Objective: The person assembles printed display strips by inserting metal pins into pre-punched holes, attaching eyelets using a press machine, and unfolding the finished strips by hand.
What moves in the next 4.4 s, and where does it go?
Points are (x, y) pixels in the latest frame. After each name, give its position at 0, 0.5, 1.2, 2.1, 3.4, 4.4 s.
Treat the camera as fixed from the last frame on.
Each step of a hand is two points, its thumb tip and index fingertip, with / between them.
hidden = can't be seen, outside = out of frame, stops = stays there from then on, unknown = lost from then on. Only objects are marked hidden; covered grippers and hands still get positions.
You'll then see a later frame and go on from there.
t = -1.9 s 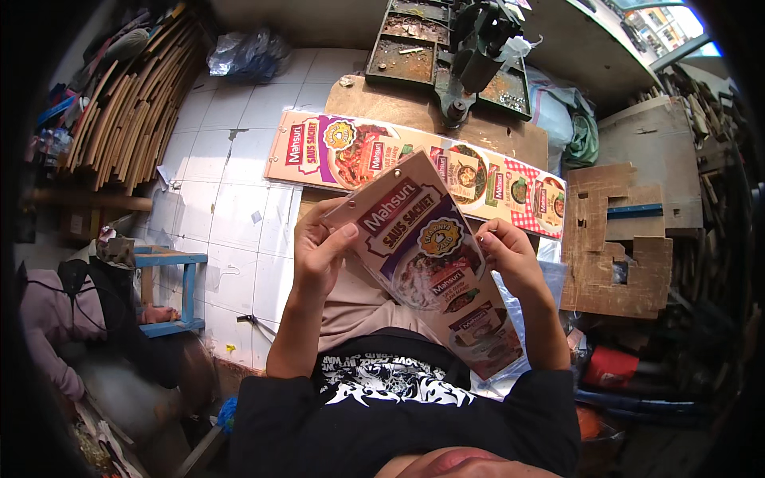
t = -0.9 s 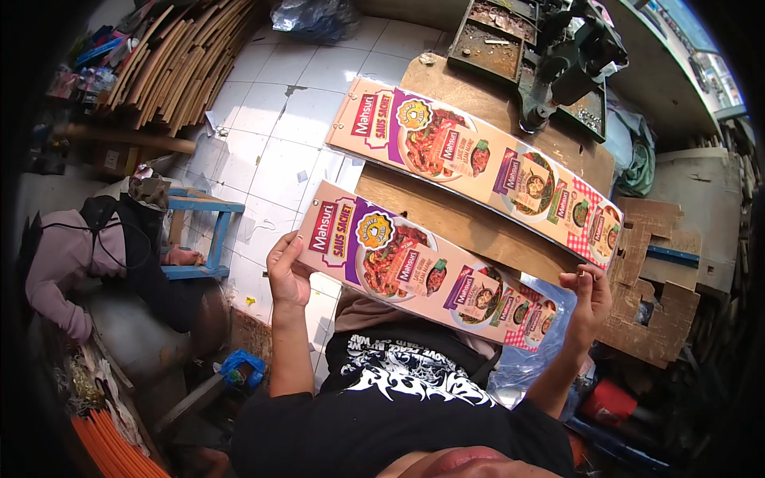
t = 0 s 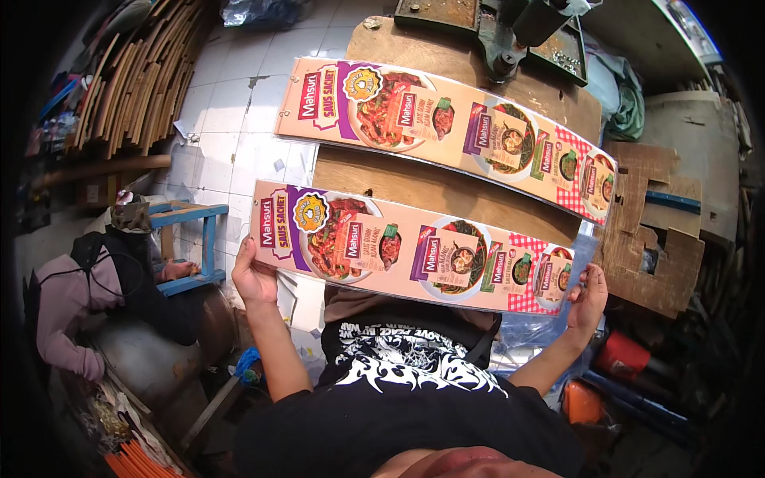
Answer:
printed Mahsuri display strip: (412, 251) (416, 217) (421, 212) (418, 212) (429, 208) (429, 208)
left hand: (248, 242)/(256, 230) (250, 219)/(256, 212) (258, 197)/(261, 192) (256, 175)/(257, 171) (291, 96)/(278, 86) outside
right hand: (597, 268)/(589, 265) (583, 245)/(577, 244) (587, 236)/(580, 235) (587, 229)/(583, 228) (612, 198)/(608, 199) (615, 196)/(607, 198)

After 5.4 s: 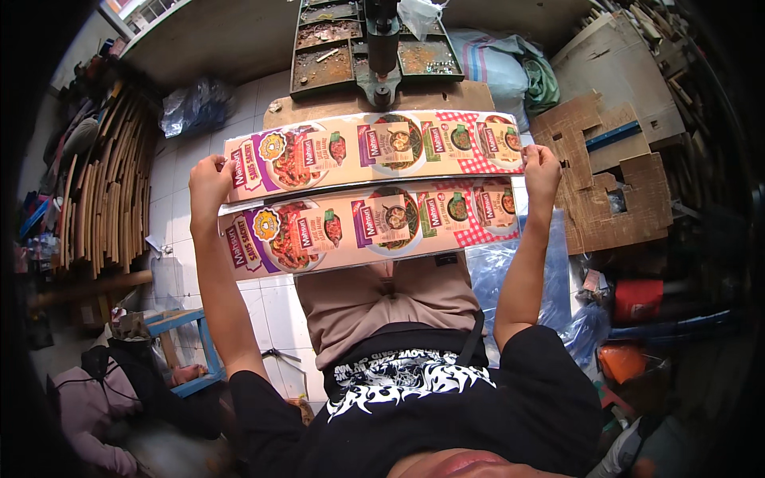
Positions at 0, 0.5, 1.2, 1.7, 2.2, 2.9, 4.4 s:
printed Mahsuri display strip: (365, 148) (359, 144) (433, 288) (429, 306) (425, 311) (421, 320) (430, 312)
small bent metal pin: hidden hidden (530, 171) (405, 247) (409, 236) (408, 268) (422, 257)
left hand: (232, 161)/(225, 160) (211, 148)/(212, 136) (320, 249)/(336, 202) (343, 268)/(356, 227) (347, 292)/(363, 242) (362, 303)/(376, 245) (341, 294)/(356, 259)
right hand: (532, 146)/(528, 149) (536, 146)/(528, 149) (537, 158)/(525, 147) (399, 247)/(387, 236) (408, 231)/(409, 221) (399, 259)/(398, 246) (416, 266)/(410, 258)

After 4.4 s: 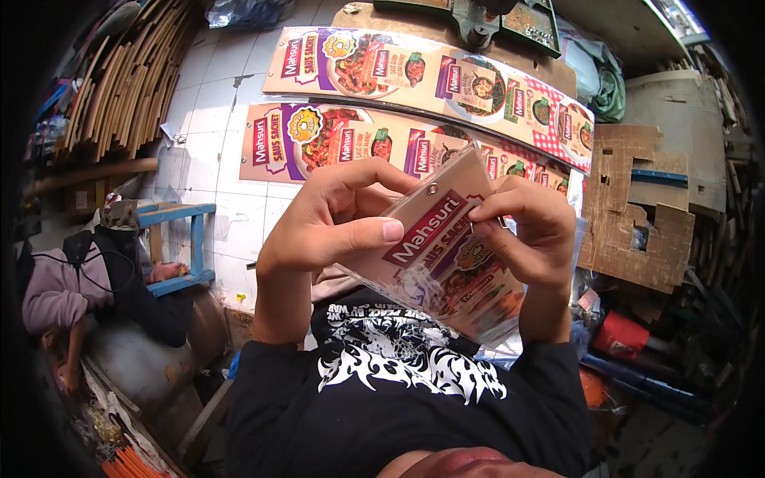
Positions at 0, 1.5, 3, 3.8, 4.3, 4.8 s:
printed Mahsuri display strip: (460, 277) (481, 253) (397, 169) (406, 159) stops
small bent metal pin: (493, 217) (478, 221) hidden (430, 237) (433, 243) (430, 246)
left hand: (393, 231)/(415, 193) (434, 243)/(437, 177) (236, 196)/(231, 183) unknown
right hand: (480, 225)/(481, 213) (468, 205)/(477, 193) (463, 257)/(460, 253) (435, 239)/(432, 235) (436, 246)/(435, 241) (433, 248)/(431, 244)

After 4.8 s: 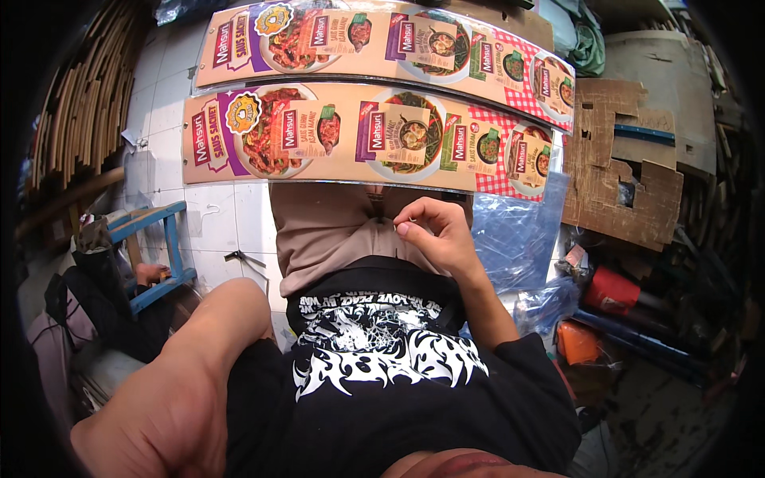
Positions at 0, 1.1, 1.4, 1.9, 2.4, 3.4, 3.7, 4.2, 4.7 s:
printed Mahsuri display strip: (386, 42) (392, 40) (381, 38) (419, 91) (423, 280) (401, 290) (403, 289) (408, 288) (401, 289)
small bent metal pin: (397, 227) hidden hidden hidden hidden (425, 228) (433, 218) (447, 202) (410, 216)
right hand: (400, 228)/(398, 224) (575, 123)/(572, 126) (591, 120)/(583, 118) (606, 199)/(601, 196) (445, 192)/(457, 180) (422, 205)/(422, 201) (416, 214)/(415, 191) (436, 189)/(447, 173) (407, 205)/(414, 190)

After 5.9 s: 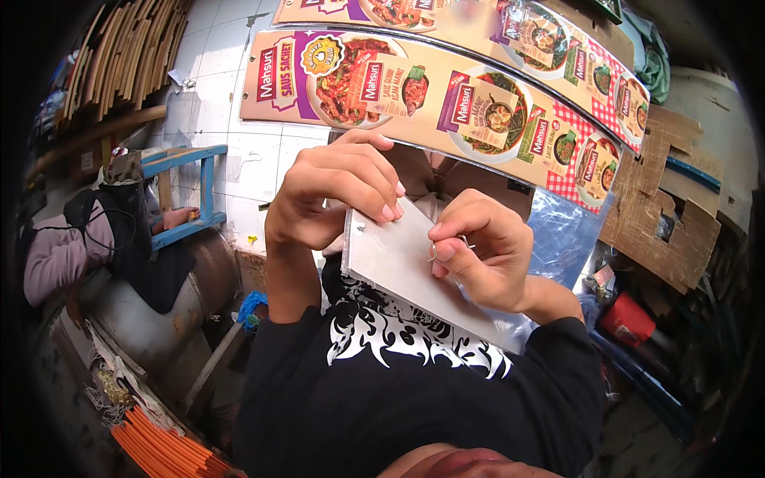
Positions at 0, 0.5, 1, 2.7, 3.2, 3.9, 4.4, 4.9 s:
printed Mahsuri display strip: (418, 272) (411, 292) (413, 290) (419, 306) stops
small bent metal pin: (452, 246) (429, 264) (432, 265) (431, 272) (441, 265) (424, 252) (430, 261) (429, 264)
left hand: (373, 210)/(389, 216) (359, 282)/(392, 243) (370, 283)/(401, 243) (374, 293)/(404, 249) unknown
right hand: (435, 252)/(433, 236) (405, 255)/(412, 239) (410, 262)/(415, 240) (403, 267)/(417, 252) (400, 266)/(412, 251) (402, 254)/(414, 244) (400, 261)/(409, 249) (399, 260)/(415, 248)

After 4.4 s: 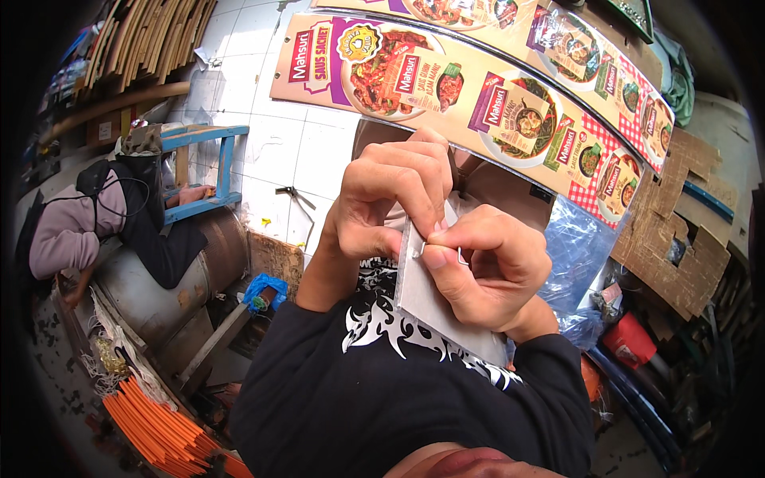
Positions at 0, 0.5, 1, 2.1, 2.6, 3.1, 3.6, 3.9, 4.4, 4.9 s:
printed Mahsuri display strip: (440, 299) (441, 298) (440, 298) (510, 230) (553, 228) (565, 223) (566, 208) (566, 208) (545, 232) (525, 220)
small bent metal pin: (457, 253) (455, 257) (461, 248) hidden hidden (565, 205) (562, 211) (542, 226) (611, 231) (658, 235)
left hand: (399, 267)/(426, 231) (399, 265)/(427, 232) (395, 261)/(423, 234) (426, 120)/(432, 96) (484, 157)/(495, 103) (494, 199)/(503, 110) (502, 218)/(511, 132) (503, 225)/(517, 138) (488, 195)/(494, 124) (408, 145)/(418, 127)
right hand: (426, 251)/(438, 239) (425, 250)/(444, 239) (439, 244)/(457, 233) (539, 208)/(535, 205) (603, 197)/(601, 190) (545, 185)/(574, 174) (544, 187)/(571, 170) (530, 201)/(561, 180) (559, 182)/(589, 172) (660, 226)/(669, 219)

